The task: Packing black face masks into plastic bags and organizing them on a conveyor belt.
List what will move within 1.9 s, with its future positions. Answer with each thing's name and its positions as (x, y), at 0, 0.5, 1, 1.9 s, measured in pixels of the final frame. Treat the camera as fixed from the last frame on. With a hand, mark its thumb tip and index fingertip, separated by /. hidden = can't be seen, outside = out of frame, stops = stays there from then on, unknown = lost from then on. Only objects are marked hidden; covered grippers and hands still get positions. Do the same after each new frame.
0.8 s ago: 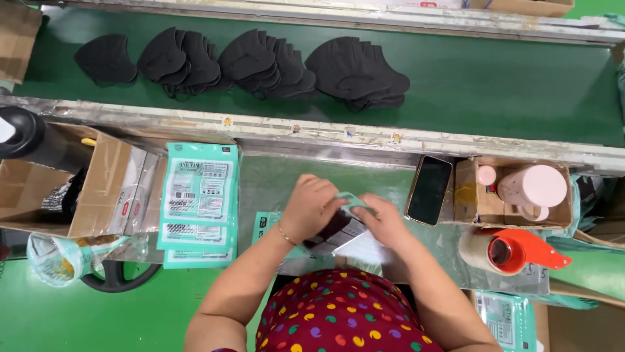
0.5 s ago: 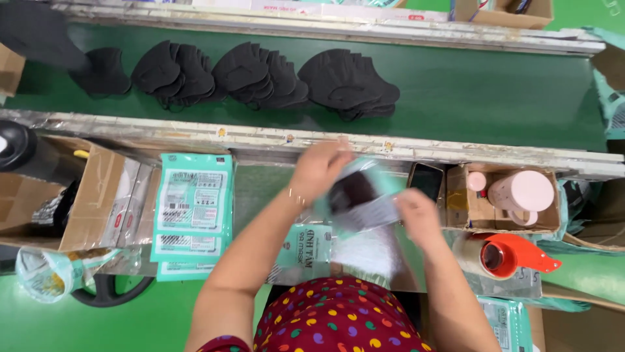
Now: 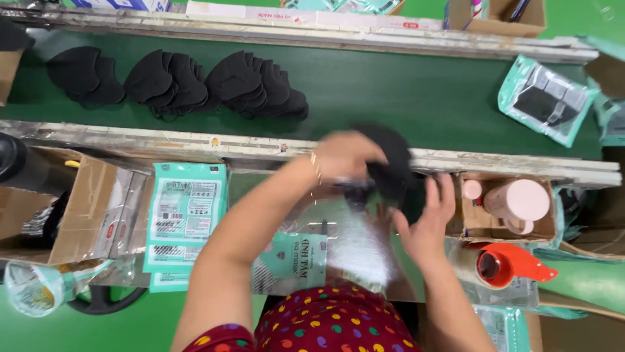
stack of black face masks: (385, 166) (345, 199) (354, 215) (367, 200)
empty teal plastic bag: (187, 205) (187, 205) (187, 205) (273, 204)
left hand: (363, 164)/(379, 150) (332, 226)/(326, 179) (264, 196)/(268, 183) (305, 216)/(308, 211)
right hand: (400, 203)/(424, 181) (345, 222)/(352, 203) (353, 224)/(349, 204) (355, 212)/(358, 202)

